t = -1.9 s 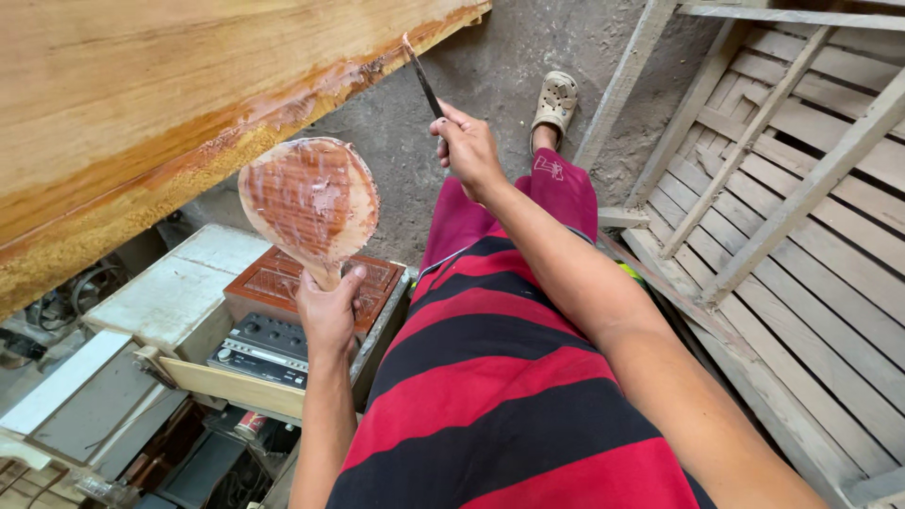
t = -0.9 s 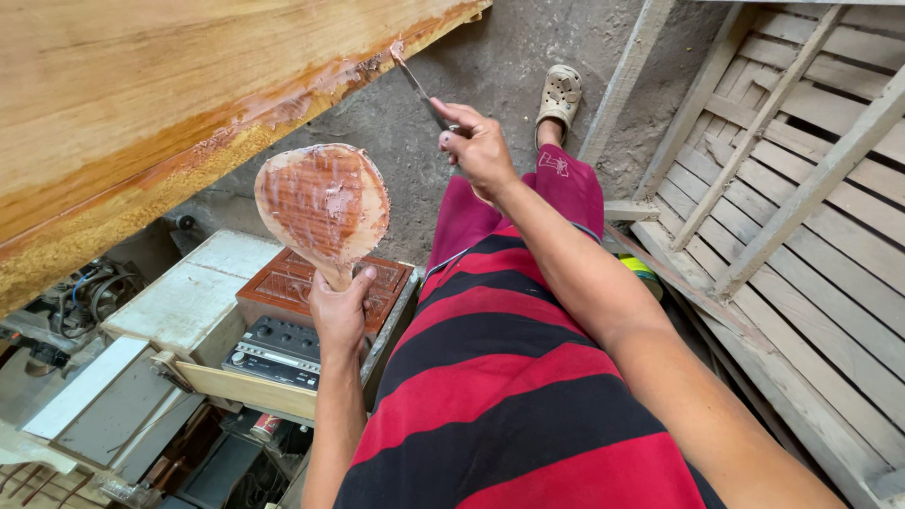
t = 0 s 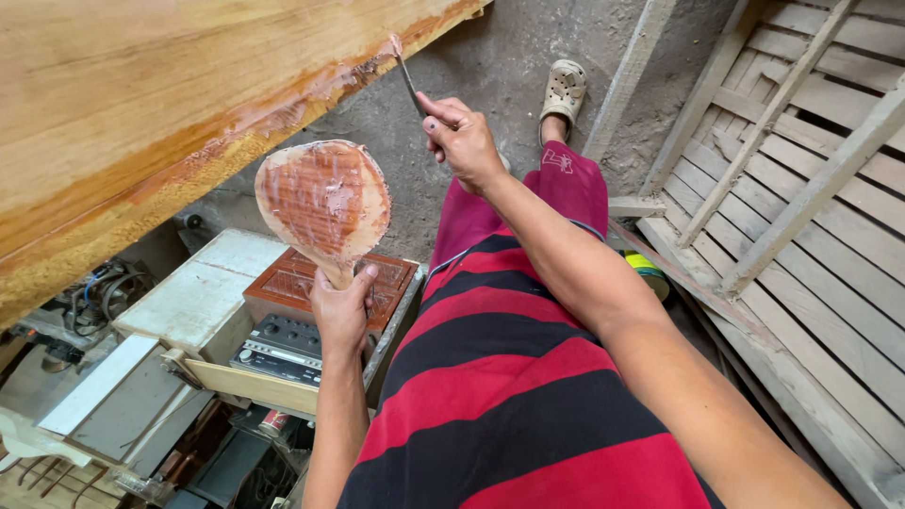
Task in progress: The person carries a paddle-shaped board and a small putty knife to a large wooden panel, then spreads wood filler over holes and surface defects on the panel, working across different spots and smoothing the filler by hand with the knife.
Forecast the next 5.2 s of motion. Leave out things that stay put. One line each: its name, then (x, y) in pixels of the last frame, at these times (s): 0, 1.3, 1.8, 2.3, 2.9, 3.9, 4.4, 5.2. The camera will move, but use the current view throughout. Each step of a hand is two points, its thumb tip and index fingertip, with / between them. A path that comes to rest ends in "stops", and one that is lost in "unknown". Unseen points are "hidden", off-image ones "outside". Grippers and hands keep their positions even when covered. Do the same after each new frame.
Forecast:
paddle-shaped wooden board: (325, 206) (331, 206) (332, 216) (331, 218) (343, 212) (352, 208) (375, 180) (357, 178)
small black-handled putty knife: (413, 93) (439, 84) (428, 85) (457, 77) (437, 83) (445, 94) (458, 162) (415, 195)
left hand: (375, 262)/(351, 254) (380, 263)/(360, 254) (381, 269)/(359, 259) (379, 271)/(357, 261) (388, 266)/(366, 257) (396, 263)/(375, 255) (411, 242)/(382, 238) (400, 248)/(372, 248)
right hand: (418, 112)/(409, 83) (436, 92)/(428, 63) (421, 106)/(414, 53) (457, 100)/(442, 52) (440, 106)/(430, 61) (451, 114)/(439, 76) (503, 167)/(464, 142) (473, 204)/(429, 184)

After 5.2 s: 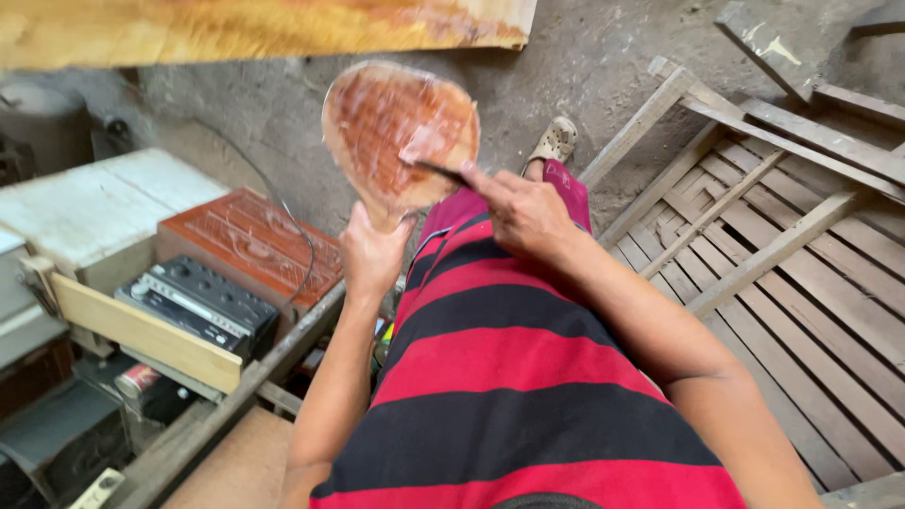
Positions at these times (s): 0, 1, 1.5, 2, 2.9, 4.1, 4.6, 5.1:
paddle-shaped wooden board: (399, 139) (279, 125) (283, 122) (289, 126) (323, 125) (358, 124) (341, 137) (332, 141)
small black-handled putty knife: (450, 174) (474, 84) (468, 88) (487, 88) (459, 100) (464, 169) (391, 156) (446, 173)
left hand: (414, 217)/(384, 208) (343, 201)/(313, 185) (344, 199)/(316, 185) (348, 201)/(319, 186) (368, 204)/(342, 196) (398, 195)/(383, 193) (380, 204)/(377, 200) (370, 204)/(366, 198)
right hand: (497, 201)/(468, 168) (463, 115)/(475, 68) (473, 132)/(468, 90) (486, 108)/(482, 77) (462, 129)/(457, 97) (491, 192)/(482, 170) (421, 181)/(394, 151) (470, 193)/(455, 165)

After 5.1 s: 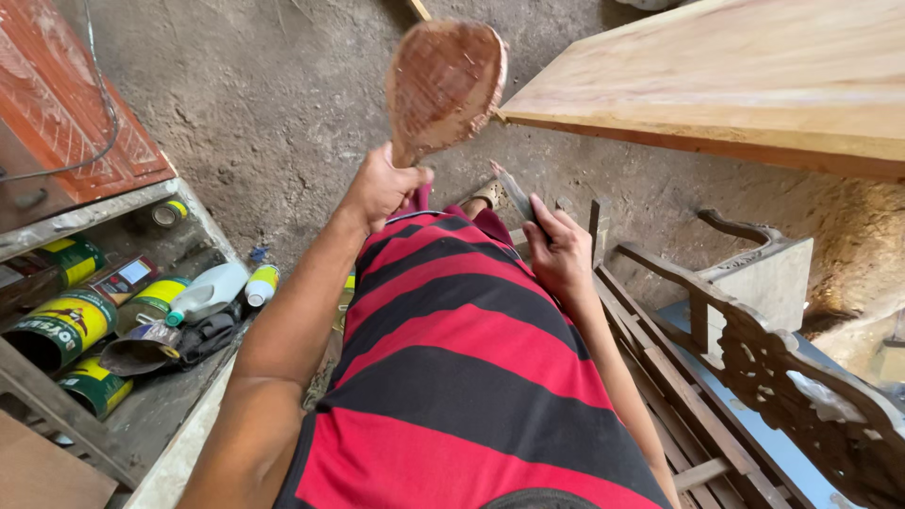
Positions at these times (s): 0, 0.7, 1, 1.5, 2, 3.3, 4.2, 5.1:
paddle-shaped wooden board: (443, 91) (445, 113) (429, 91) (448, 114) (437, 112) (428, 90) (441, 92) (458, 86)
small black-handled putty knife: (518, 198) (515, 180) (563, 196) (571, 187) (522, 181) (544, 174) (565, 179) (511, 194)
left hand: (429, 171)/(420, 160) (407, 184)/(405, 165) (393, 169)/(392, 151) (409, 185)/(404, 164) (387, 184)/(382, 162) (385, 170)/(374, 149) (377, 148)/(364, 124) (402, 149)/(387, 131)
right hand: (528, 226)/(534, 200) (529, 204)/(529, 197) (571, 220)/(544, 217) (540, 219)/(530, 225) (542, 200)/(539, 199) (558, 207)/(557, 178) (590, 210)/(580, 183) (543, 228)/(530, 201)

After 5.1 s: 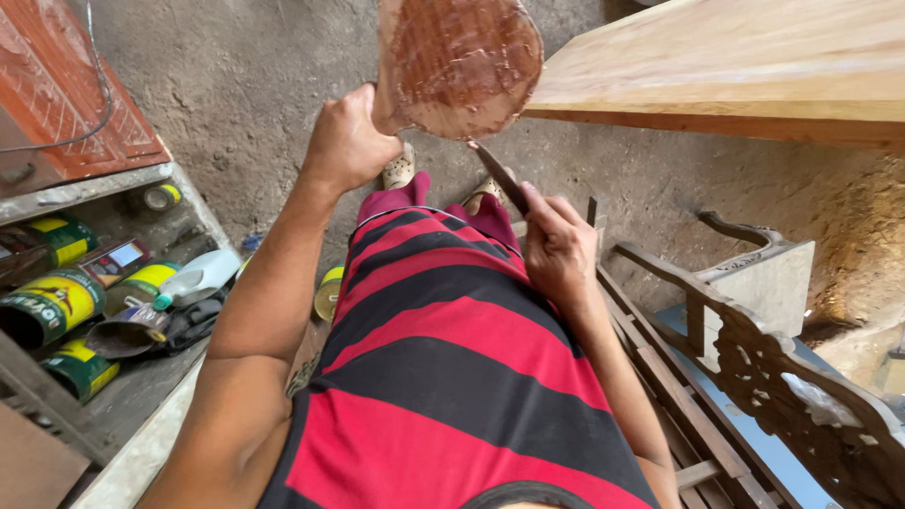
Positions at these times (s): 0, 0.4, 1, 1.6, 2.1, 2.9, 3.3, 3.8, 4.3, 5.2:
paddle-shaped wooden board: (452, 66) (421, 7) (470, 54) (432, 128) (445, 128) (477, 80) (549, 39) (553, 60) (567, 68) (573, 88)
small black-handled putty knife: (503, 178) (584, 200) (762, 123) (759, 80) (757, 80) (739, 70) (782, 68) (739, 82) (726, 78) (730, 80)
left hand: (394, 130)/(380, 111) (415, 124)/(405, 100) (486, 158)/(468, 151) (467, 206)/(452, 207) (480, 210)/(468, 211) (514, 165)/(502, 156) (595, 81)/(563, 55) (595, 86)/(573, 59) (613, 91)/(581, 58) (621, 99)/(591, 65)
right hand: (535, 215)/(522, 186) (608, 228)/(604, 206) (783, 133)/(797, 120) (779, 90)/(796, 78) (778, 88)/(793, 74) (765, 60)/(770, 60) (805, 66)/(819, 60) (748, 81)/(764, 73) (741, 80)/(759, 72) (749, 82)/(753, 69)

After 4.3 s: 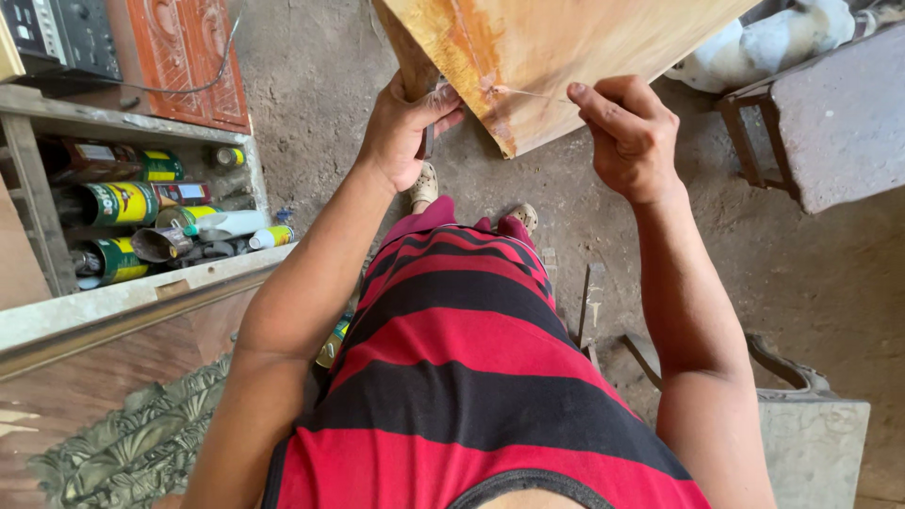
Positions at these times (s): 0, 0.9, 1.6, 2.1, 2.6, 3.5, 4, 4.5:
paddle-shaped wooden board: (412, 64) (414, 81) (412, 93) (414, 95) (415, 97) (419, 65) (428, 61) (433, 56)
small black-handled putty knife: (554, 96) (549, 95) (545, 109) (540, 114) (546, 118) (561, 105) (570, 106) (593, 94)
left hand: (451, 91)/(443, 65) (456, 99)/(447, 71) (448, 109)/(438, 80) (456, 110)/(442, 79) (452, 111)/(440, 87) (463, 105)/(454, 74) (469, 104)/(462, 75) (474, 103)/(469, 80)
right hand: (585, 106)/(574, 90) (581, 104)/(560, 83) (595, 122)/(564, 104) (573, 126)/(555, 106) (589, 134)/(554, 112) (632, 117)/(581, 94) (638, 116)/(590, 99) (661, 108)/(623, 83)

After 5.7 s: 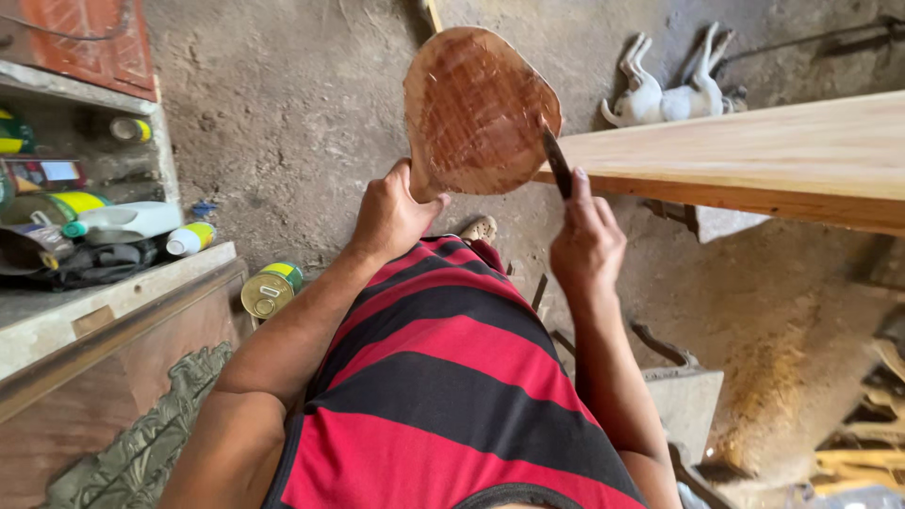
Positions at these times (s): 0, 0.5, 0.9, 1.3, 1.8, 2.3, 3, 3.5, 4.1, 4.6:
paddle-shaped wooden board: (478, 116) (475, 117) (449, 99) (445, 84) (437, 79) (418, 75) (436, 46) (424, 8) outside outside
small black-handled putty knife: (557, 161) (523, 155) (539, 167) (516, 171) (517, 159) (531, 178) (521, 178) (630, 236) outside outside
left hand: (446, 195)/(422, 174) (435, 189)/(417, 171) (422, 170)/(402, 154) (424, 176)/(415, 164) (405, 160)/(400, 135) (377, 137)/(362, 113) (401, 138)/(383, 112) (433, 122)/(420, 97) (591, 77)/(593, 42) (579, 114)/(556, 70)
right hand: (573, 208)/(580, 168) (553, 203)/(537, 158) (558, 206)/(553, 171) (537, 219)/(521, 180) (532, 199)/(534, 165) (551, 220)/(549, 185) (528, 223)/(539, 181) (647, 265)/(660, 243) outside outside

